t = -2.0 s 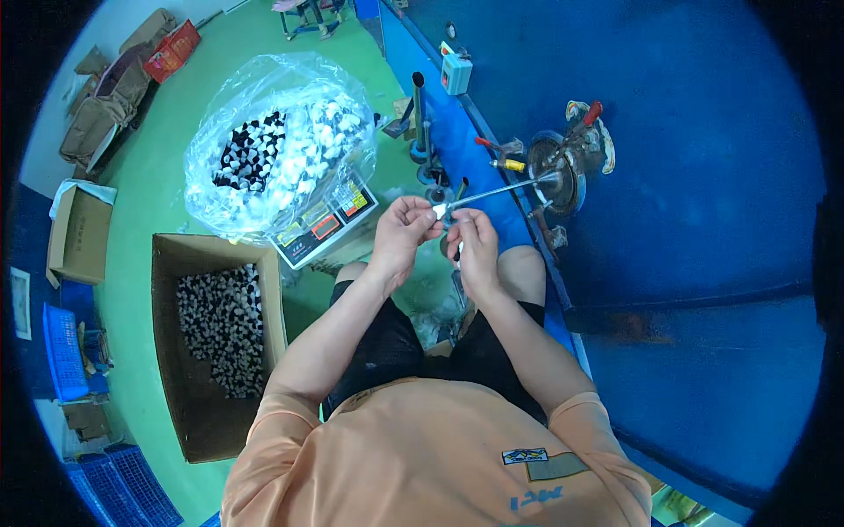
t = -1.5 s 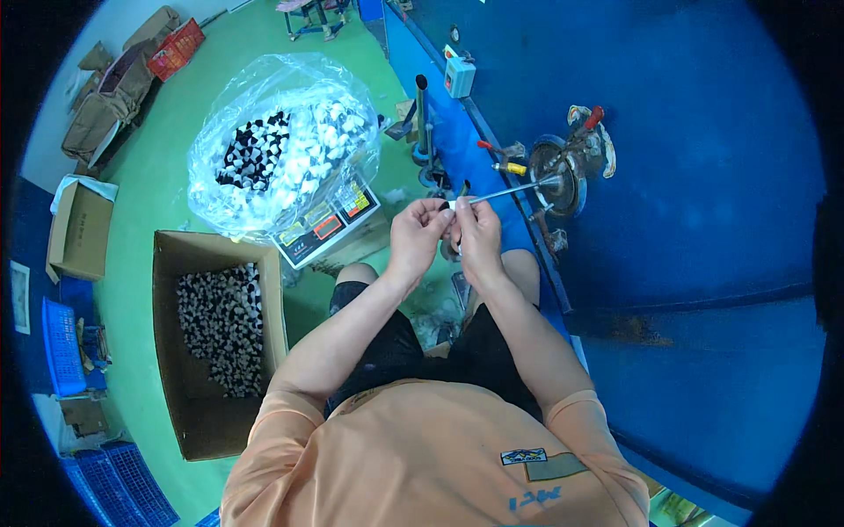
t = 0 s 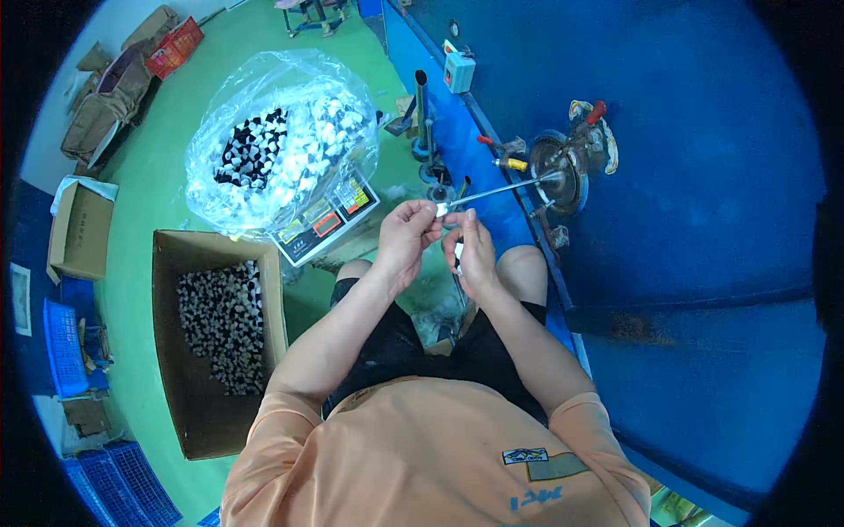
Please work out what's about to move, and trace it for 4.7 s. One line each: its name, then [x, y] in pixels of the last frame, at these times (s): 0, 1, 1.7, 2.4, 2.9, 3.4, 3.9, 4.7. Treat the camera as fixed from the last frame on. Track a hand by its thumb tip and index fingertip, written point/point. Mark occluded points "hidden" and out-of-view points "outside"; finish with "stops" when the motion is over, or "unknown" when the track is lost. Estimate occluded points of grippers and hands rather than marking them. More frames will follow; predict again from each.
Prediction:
black-and-white brush head: hidden hidden hidden [444, 206] [449, 200] [215, 259] hidden hidden
black-and-white brush head: hidden hidden hidden hidden hidden hidden [444, 248] [443, 210]
left hand: [433, 209]/[435, 205] [268, 221]/[277, 211] [436, 238]/[435, 237] [432, 199]/[430, 200] [448, 208]/[448, 202] [302, 230]/[308, 220] [437, 251]/[435, 243] [438, 220]/[440, 209]
right hand: [474, 211]/[448, 222] [473, 208]/[448, 220] [464, 210]/[434, 216] [469, 207]/[450, 217] [462, 198]/[457, 209] [467, 205]/[438, 219] [468, 207]/[448, 218] [460, 215]/[455, 218]

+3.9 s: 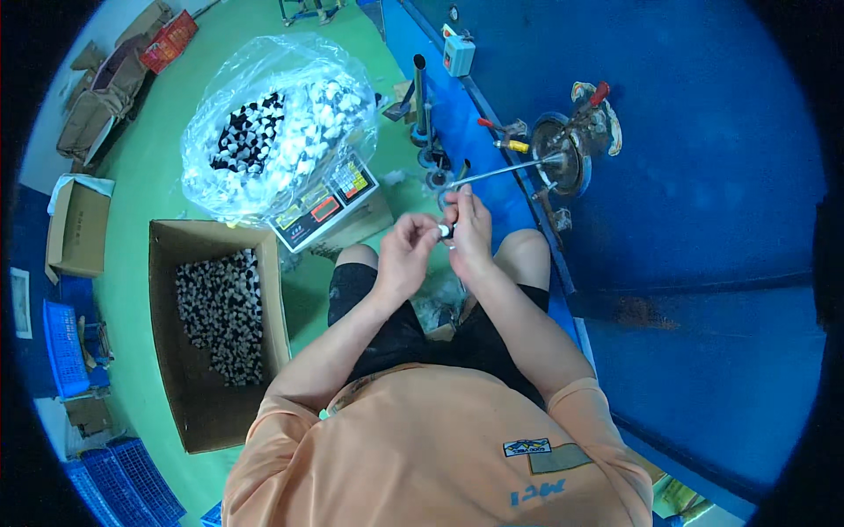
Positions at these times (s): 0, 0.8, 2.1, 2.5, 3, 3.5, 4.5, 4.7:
black-and-white brush head: [444, 231] [443, 192] hidden hidden hidden hidden hidden hidden
black-and-white brush head: hidden hidden hidden [439, 211] [443, 192] [446, 190] [200, 246] hidden
handful of black-and-white brush heads: hidden hidden [442, 234] [456, 235] [462, 238] [462, 233] [449, 241] [448, 243]
left hand: [438, 233]/[436, 225] [438, 202]/[440, 191] [437, 241]/[436, 230] [439, 217]/[436, 214] [441, 196]/[434, 181] [442, 195]/[435, 178] [402, 222]/[401, 213] [436, 241]/[437, 227]
right hand: [469, 188]/[449, 200] [461, 197]/[456, 200] [462, 190]/[433, 202] [473, 191]/[443, 207] [479, 192]/[453, 204] [477, 190]/[456, 200] [474, 189]/[434, 201] [469, 187]/[428, 195]

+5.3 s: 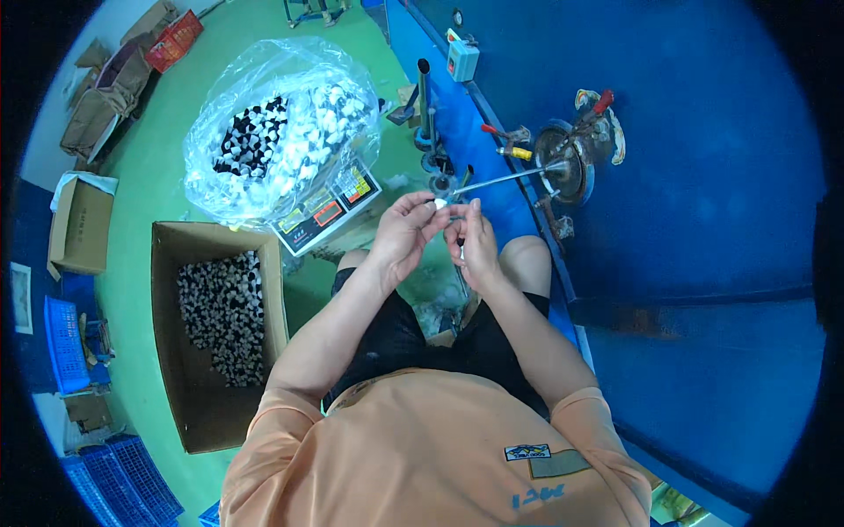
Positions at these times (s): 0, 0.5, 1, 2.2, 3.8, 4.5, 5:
black-and-white brush head: [439, 204] [449, 196] [449, 190] hidden hidden hidden hidden
black-and-white brush head: hidden hidden hidden [434, 214] [440, 201] [455, 188] [442, 194]
left hand: [430, 204]/[429, 200] [440, 196]/[439, 190] [451, 196]/[449, 190] [429, 224]/[431, 218] [432, 207]/[432, 201] [450, 198]/[449, 189] [437, 203]/[434, 194]
right hand: [478, 199]/[446, 212] [474, 194]/[452, 201] [464, 183]/[456, 188] [447, 212]/[439, 217] [467, 205]/[461, 208] [459, 188]/[453, 194] [457, 192]/[443, 200]

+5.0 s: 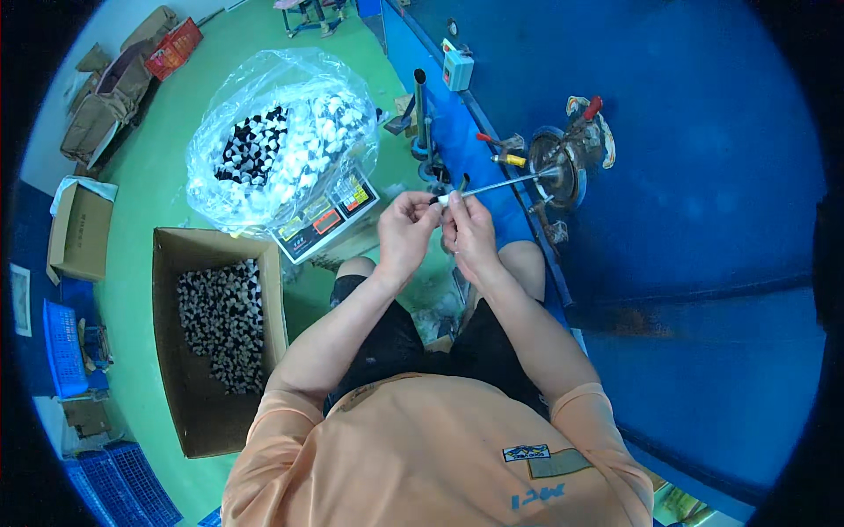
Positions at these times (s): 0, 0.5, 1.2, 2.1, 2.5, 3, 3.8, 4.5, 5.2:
black-and-white brush head: hidden hidden hidden hidden hidden hidden [435, 216] [448, 199] [427, 200]
handful of black-and-white brush heads: hidden [440, 239] [445, 246] hidden hidden [439, 244] [456, 244] [456, 237] [456, 230]
left hand: [436, 209]/[433, 200] [438, 258]/[438, 241] [432, 217]/[435, 211] [448, 208]/[448, 199] [436, 210]/[434, 202] [432, 250]/[432, 239] [428, 224]/[429, 218] [440, 207]/[441, 196] [416, 206]/[413, 199]
right hand: [455, 198]/[442, 206] [453, 200]/[435, 205] [442, 221]/[437, 223] [463, 194]/[457, 198] [461, 199]/[445, 209] [462, 201]/[422, 209] [474, 205]/[442, 214] [467, 195]/[454, 203] [466, 198]/[442, 207]

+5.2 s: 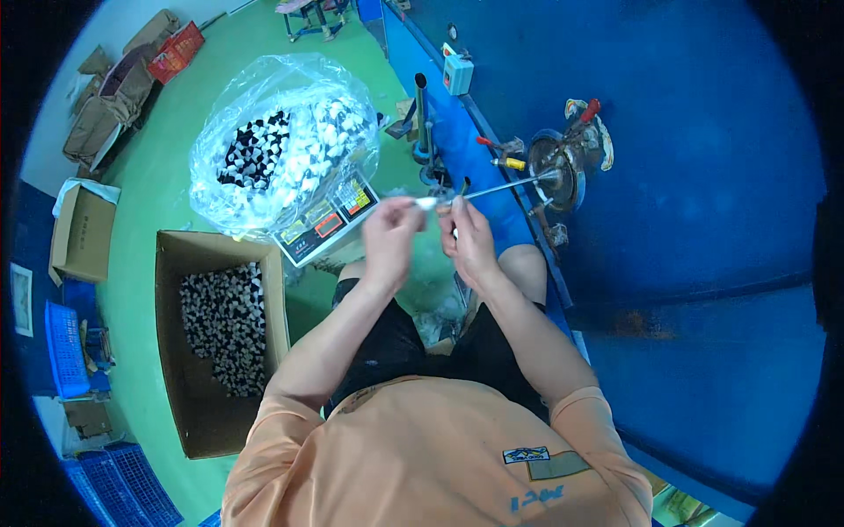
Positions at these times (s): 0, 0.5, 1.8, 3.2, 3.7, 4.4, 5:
black-and-white brush head: hidden hidden hidden [434, 222] [441, 208] [452, 198] [388, 199]
handful of black-and-white brush heads: [455, 233] [441, 253] hidden hidden hidden hidden hidden
left hand: [415, 209]/[413, 203] [432, 248]/[433, 236] [443, 206]/[443, 199] [426, 229]/[431, 222] [430, 210]/[438, 203] [442, 205]/[447, 195] [385, 212]/[384, 201]
right hand: [465, 201]/[441, 210] [461, 203]/[420, 211] [458, 196]/[452, 201] [470, 210]/[439, 225] [477, 208]/[448, 222] [462, 197]/[456, 209] [465, 204]/[449, 217]

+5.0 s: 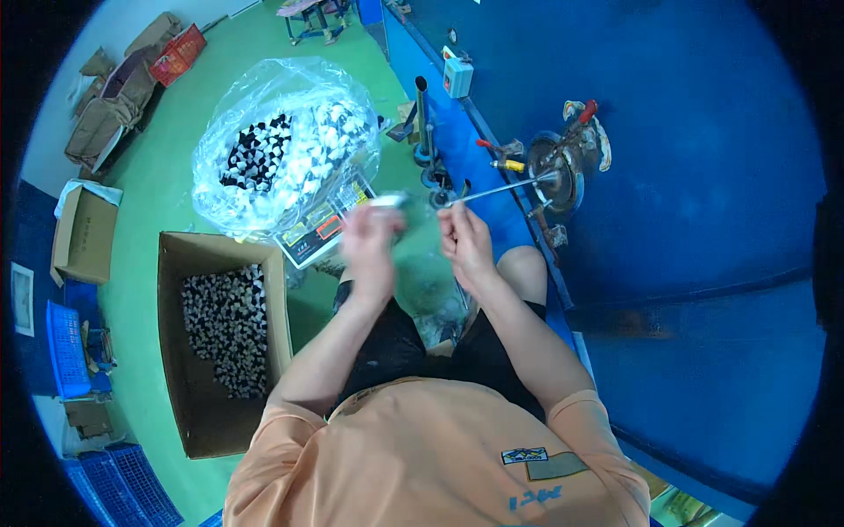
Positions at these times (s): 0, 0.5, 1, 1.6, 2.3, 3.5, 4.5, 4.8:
black-and-white brush head: hidden [435, 251] [430, 217] [445, 206] [445, 199] hidden hidden hidden
left hand: [383, 214]/[382, 203] [430, 262]/[434, 241] [427, 220]/[432, 222] [439, 208]/[443, 208] [442, 204]/[441, 200] [288, 170]/[278, 164] [276, 137]/[271, 131] [263, 132]/[261, 132]
right hand: [463, 206]/[447, 219] [469, 204]/[427, 212] [478, 207]/[444, 213] [467, 204]/[446, 212] [456, 195]/[448, 203] [440, 272]/[439, 272] [434, 273]/[432, 275] [433, 273]/[432, 273]

